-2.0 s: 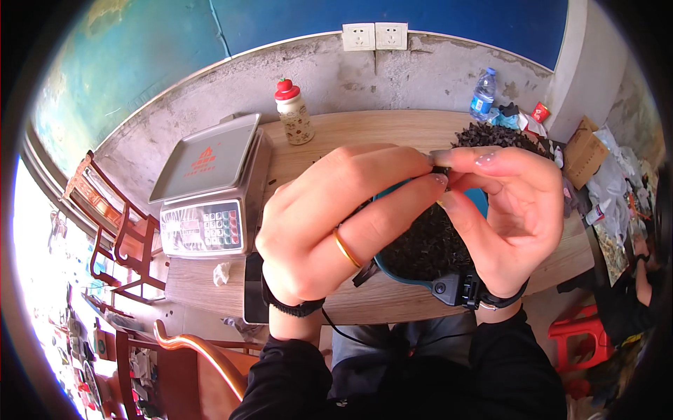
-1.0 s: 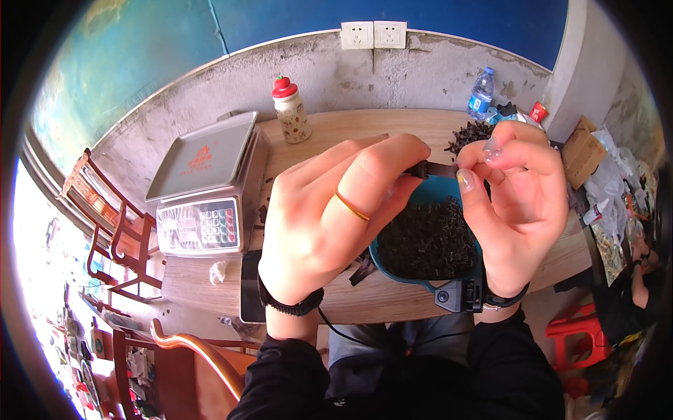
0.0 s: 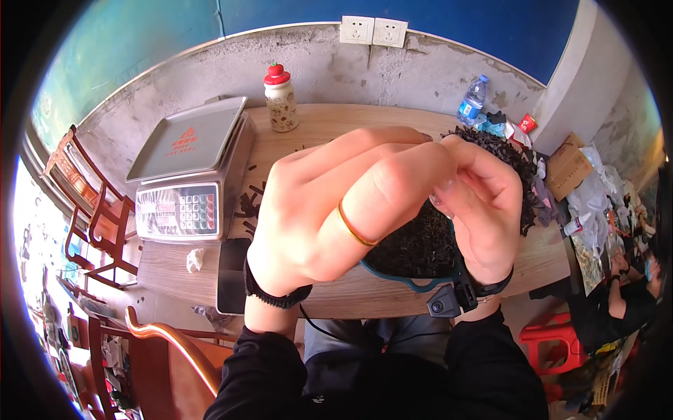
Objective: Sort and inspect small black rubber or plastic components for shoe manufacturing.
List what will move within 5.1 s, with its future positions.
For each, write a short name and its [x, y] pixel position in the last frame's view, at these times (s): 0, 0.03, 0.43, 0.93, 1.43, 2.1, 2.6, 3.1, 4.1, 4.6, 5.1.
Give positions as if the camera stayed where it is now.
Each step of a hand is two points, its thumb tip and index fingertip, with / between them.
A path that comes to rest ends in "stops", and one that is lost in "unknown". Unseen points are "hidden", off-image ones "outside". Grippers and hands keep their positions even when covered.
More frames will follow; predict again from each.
left hand: [410, 186]/[426, 150] [411, 186]/[428, 151] [412, 194]/[414, 148] [370, 145]/[390, 122] outside/[89, 86] unknown
right hand: [440, 182]/[421, 165] [440, 181]/[424, 166] [448, 179]/[449, 182] [455, 176]/[457, 176] [494, 164]/[500, 164] [507, 154]/[505, 146] unknown

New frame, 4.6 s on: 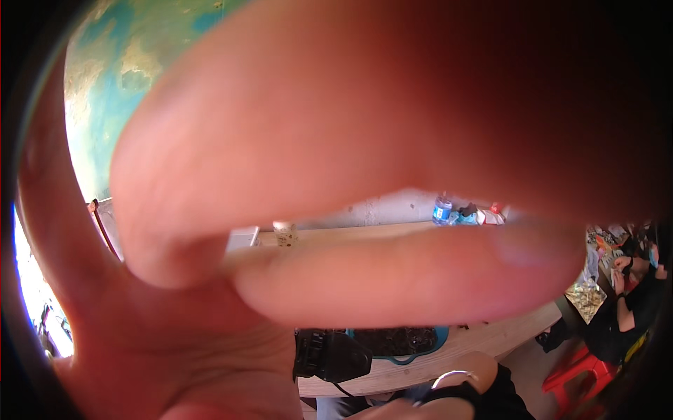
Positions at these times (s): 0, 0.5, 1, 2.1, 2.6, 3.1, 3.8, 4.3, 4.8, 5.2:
short black strap: hidden hidden hidden hidden hidden hidden hidden hidden [371, 254] [355, 265]
left hand: [51, 304]/[105, 65] [44, 306]/[87, 85] unknown

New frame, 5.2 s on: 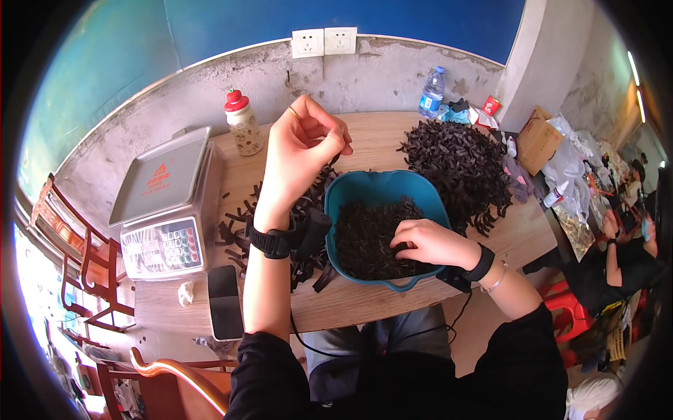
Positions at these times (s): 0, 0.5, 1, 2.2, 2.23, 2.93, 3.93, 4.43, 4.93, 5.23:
short black strap: [336, 157] [352, 123] [381, 144] [407, 202] [407, 201] [403, 199] [392, 211] [377, 203] [377, 229] [385, 219]
small black slider buckle: hidden hidden [425, 173] hidden hidden [416, 185] [409, 209] [393, 222] stops
left hand: [342, 134]/[333, 133] [345, 123]/[351, 112] [374, 144]/[380, 136] [382, 211]/[387, 209] [384, 213]/[389, 212] [381, 207]/[381, 202] [364, 214]/[366, 197] [385, 230]/[381, 193] [370, 232]/[378, 213] [368, 229]/[373, 218]
right hand: [400, 253]/[396, 246] [410, 226]/[404, 225] [433, 165]/[420, 162] [422, 198]/[425, 178] [421, 198]/[424, 178] [431, 192]/[418, 164] [404, 223]/[410, 187] [386, 229]/[385, 195] [388, 225]/[396, 194] [386, 232]/[400, 198]

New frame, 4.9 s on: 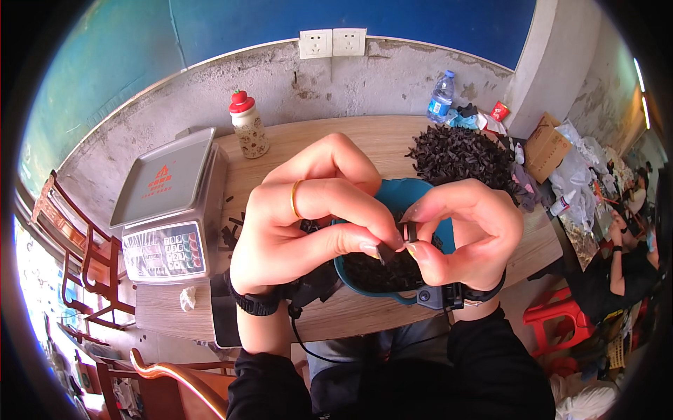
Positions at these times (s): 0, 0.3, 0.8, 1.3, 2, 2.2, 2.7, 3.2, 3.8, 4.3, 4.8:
short black strap: [391, 248] [400, 238] [405, 242] [379, 215] [405, 240] [407, 239] [407, 219] [382, 220] [381, 213] [392, 220] hidden
small black slider buckle: [407, 233] [408, 237] [412, 243] [413, 241] [414, 239] [412, 239] [383, 220] hidden hidden hidden hidden
left hand: [384, 252]/[394, 234] [382, 249]/[387, 238] [387, 253]/[373, 237] [374, 247]/[364, 232] [400, 260]/[401, 220] [396, 253]/[389, 221] [369, 234]/[365, 207] [372, 233]/[366, 206] [363, 226]/[356, 209] [364, 229]/[369, 214] [315, 171]/[311, 161]
right hand: [401, 242]/[411, 210] [399, 249]/[416, 215] [399, 253]/[423, 222] [393, 251]/[402, 227] [416, 238]/[419, 234] [421, 238]/[425, 232] [434, 226]/[437, 220] [393, 227]/[379, 208] [393, 223]/[392, 207] [406, 224]/[410, 212] [452, 151]/[456, 151]

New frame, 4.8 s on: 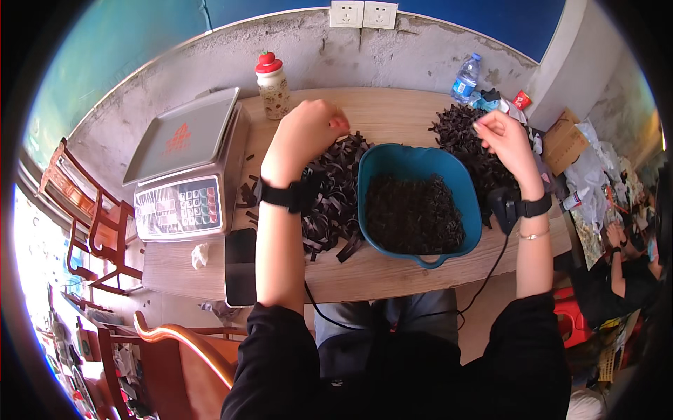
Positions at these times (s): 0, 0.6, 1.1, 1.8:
short black strap: hidden hidden [363, 135] [403, 109]
left hand: [343, 133]/[339, 124] [351, 173]/[351, 165] [360, 140]/[360, 133] [398, 106]/[403, 104]
right hand: [476, 128]/[479, 129] [433, 243]/[429, 233] [435, 240]/[438, 235] [433, 216]/[430, 214]

